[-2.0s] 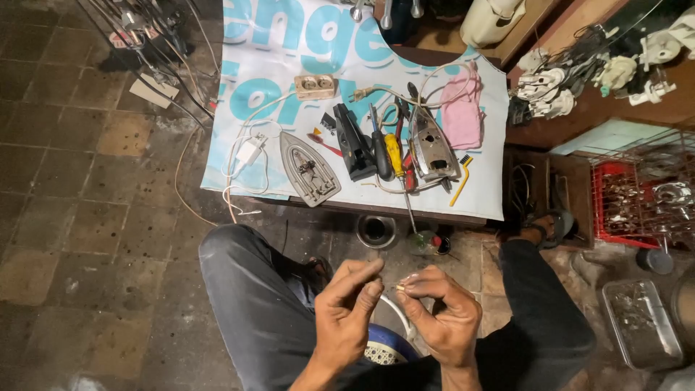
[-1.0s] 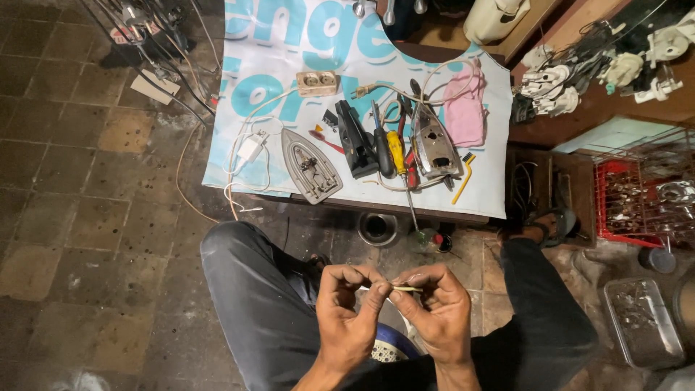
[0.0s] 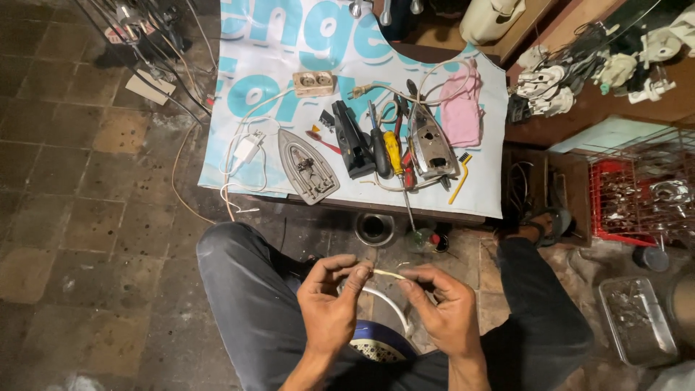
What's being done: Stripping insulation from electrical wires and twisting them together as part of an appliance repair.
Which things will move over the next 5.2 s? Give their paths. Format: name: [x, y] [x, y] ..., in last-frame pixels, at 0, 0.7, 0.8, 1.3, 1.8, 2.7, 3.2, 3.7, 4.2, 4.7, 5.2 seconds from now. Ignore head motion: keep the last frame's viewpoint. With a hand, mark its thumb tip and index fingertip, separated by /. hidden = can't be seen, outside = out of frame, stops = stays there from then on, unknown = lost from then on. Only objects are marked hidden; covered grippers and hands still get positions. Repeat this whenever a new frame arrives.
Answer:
short wire with pale yellow sleeving: [384, 274] [340, 253] [330, 247] [314, 242] [347, 257] [384, 292] [391, 294] [394, 293] [400, 297] [403, 298] [406, 299]
left hand: [365, 275]/[356, 260] [333, 255]/[335, 249] [325, 252]/[328, 246] [311, 244]/[310, 239] [343, 263]/[349, 262] [383, 295]/[386, 297] [387, 297]/[391, 299] [392, 300]/[394, 293] [397, 303]/[396, 299] [392, 304]/[391, 304] [399, 307]/[399, 304]
right hand: [402, 289]/[401, 275] [378, 230]/[377, 224] [376, 203]/[375, 196] [368, 198]/[370, 191] [358, 267]/[356, 249] [394, 299]/[391, 292] [400, 296]/[400, 294] [401, 302]/[405, 296] [411, 309]/[417, 307] [414, 310]/[416, 301] [422, 308]/[425, 303]

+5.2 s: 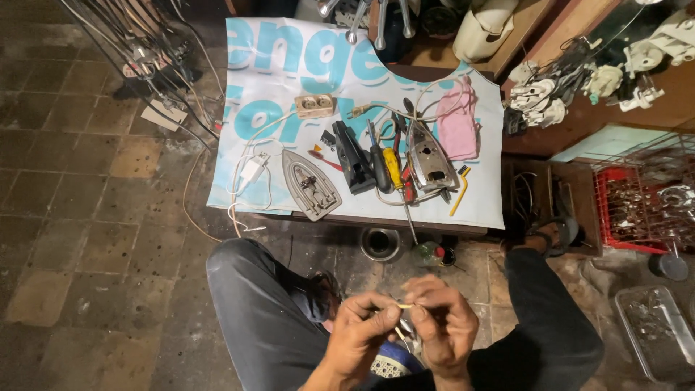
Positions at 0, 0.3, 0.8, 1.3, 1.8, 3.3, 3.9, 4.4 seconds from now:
short wire with pale yellow sleeving: [402, 306] [398, 311] [404, 300] [404, 302] [399, 302] [383, 301] stops
left hand: [396, 315]/[396, 312] [395, 317]/[393, 315] [378, 310]/[371, 293] [384, 312]/[375, 294] [384, 313]/[379, 287] [376, 309]/[351, 300] [376, 312]/[356, 308] [378, 312]/[353, 298]
right hand: [417, 315]/[419, 309] [398, 326]/[402, 314] [423, 311]/[434, 297] [421, 311]/[427, 296] [413, 311]/[424, 281] [385, 306]/[392, 301] [386, 313]/[392, 310] [389, 310]/[395, 309]

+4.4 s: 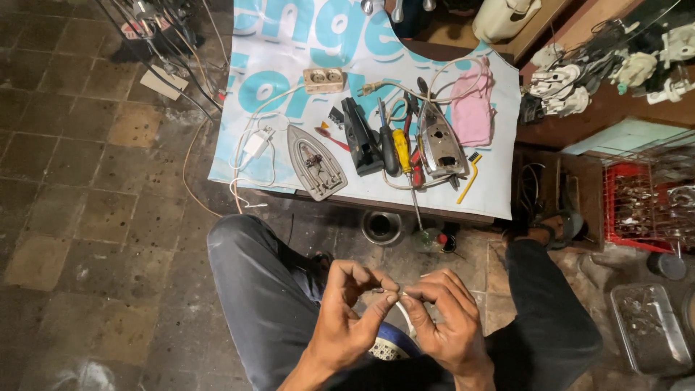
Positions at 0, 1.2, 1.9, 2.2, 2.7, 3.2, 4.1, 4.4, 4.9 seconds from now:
short wire with pale yellow sleeving: [400, 293] [402, 297] [399, 294] [398, 294] [401, 297] [400, 298] [402, 302] [403, 299] [411, 302]
left hand: [392, 301]/[367, 285] [388, 303]/[365, 285] [389, 301]/[366, 280] [388, 297]/[388, 286] [388, 299]/[391, 296] [392, 306]/[395, 301] [395, 310]/[400, 301] [392, 302]/[391, 298] [392, 307]/[397, 304]
right hand: [403, 299]/[409, 298] [408, 307]/[411, 300] [409, 303]/[412, 299] [408, 302]/[412, 296] [407, 305]/[410, 300] [404, 307]/[406, 304] [405, 312]/[406, 304] [411, 310]/[411, 303] [412, 311]/[414, 306]

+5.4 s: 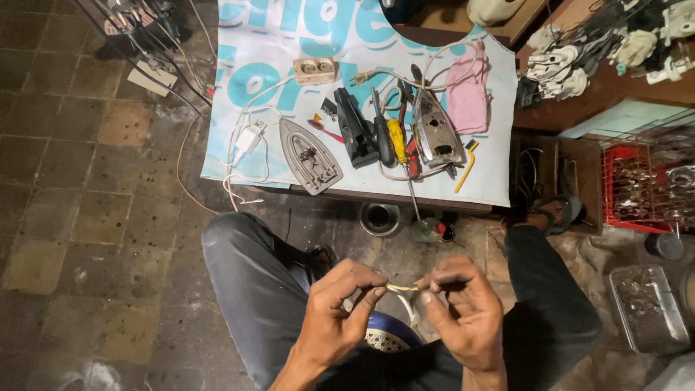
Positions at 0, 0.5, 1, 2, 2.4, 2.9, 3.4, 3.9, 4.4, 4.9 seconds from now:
short wire with pale yellow sleeving: [403, 288] [405, 290] [407, 292] [352, 241] [341, 232] [347, 231] [350, 225] [365, 212] [412, 255] [434, 275]
yellow-handled pliers: hidden hidden hidden hidden hidden [457, 168] [459, 144] [479, 185] [434, 277] [432, 294]
chrome iron cover shell: [439, 130] [439, 130] [439, 130] [447, 132] [442, 136] [443, 114] stops
left hand: [382, 293]/[386, 284] [375, 301]/[385, 288] [382, 294]/[391, 285] [342, 249]/[345, 244] [330, 238]/[335, 236] [338, 238]/[341, 235] [341, 234]/[344, 229] [360, 220]/[363, 216] [403, 267]/[402, 261] [417, 289]/[428, 283]
right hand: [427, 302]/[437, 281] [420, 299]/[441, 284] [419, 298]/[432, 291] [455, 190]/[463, 185] [453, 181]/[470, 168] [455, 150]/[484, 122] [446, 155]/[445, 153] [476, 192]/[480, 173] [421, 281]/[412, 267] [417, 298]/[407, 283]

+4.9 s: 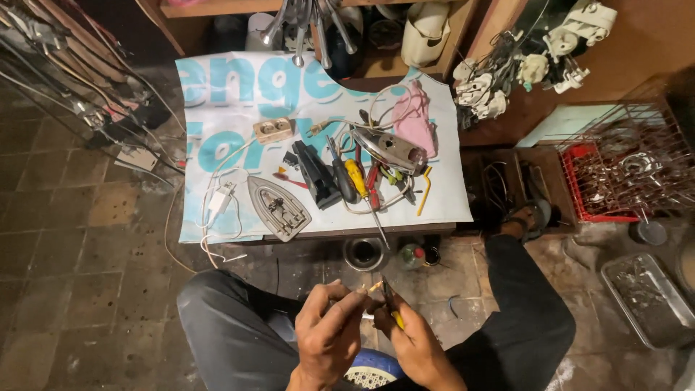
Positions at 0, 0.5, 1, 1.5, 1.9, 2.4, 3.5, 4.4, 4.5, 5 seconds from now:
short wire with pale yellow sleeving: [374, 288] [376, 289] [377, 287] [372, 289] [372, 288] [368, 287] [377, 298] [369, 296] [369, 305] [375, 314]
yellow-handled pliers: [394, 311] [396, 308] [401, 306] [405, 308] [410, 307] [405, 309] [423, 306] [413, 321] [413, 324] [417, 318]
left hand: [362, 304]/[366, 295] [368, 305]/[371, 294] [372, 299]/[367, 291] [376, 295]/[373, 291] [378, 295]/[377, 289] [354, 288]/[358, 285] [376, 309]/[374, 289] [368, 305]/[367, 292] [368, 314]/[372, 304] [371, 322]/[373, 314]
right hand: [380, 317]/[370, 304] [382, 314]/[370, 306] [390, 310]/[388, 306] [395, 310]/[392, 305] [394, 306]/[393, 304] [389, 306]/[393, 305] [392, 304]/[393, 304] [387, 322]/[386, 320] [389, 326]/[389, 322] [386, 318]/[383, 320]

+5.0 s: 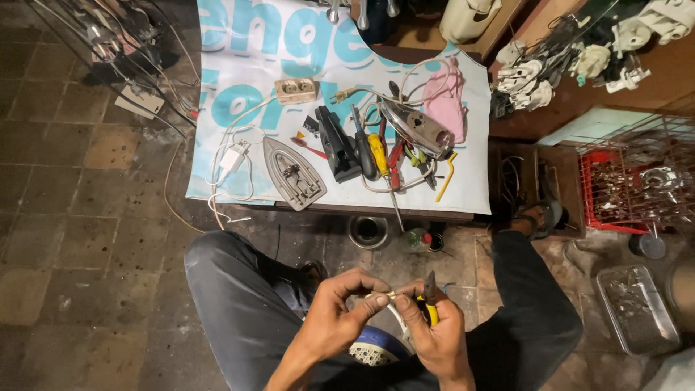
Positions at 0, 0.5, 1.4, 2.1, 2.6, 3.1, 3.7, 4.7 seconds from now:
short wire with pale yellow sleeving: [389, 295] [390, 311] [381, 308] [380, 342] [376, 348] [373, 358] [376, 365] [353, 290]
yellow-handled pliers: [431, 304] [425, 308] hidden hidden [409, 360] [406, 368] [410, 368] [410, 339]
left hand: [385, 303]/[387, 295] [383, 325]/[386, 320] [378, 322]/[383, 323] [370, 350]/[378, 349] [363, 350]/[371, 348] [359, 356]/[368, 356] [351, 352]/[368, 359] [375, 301]/[377, 302]
right hand: [400, 301]/[395, 301] [406, 321]/[399, 322] unknown

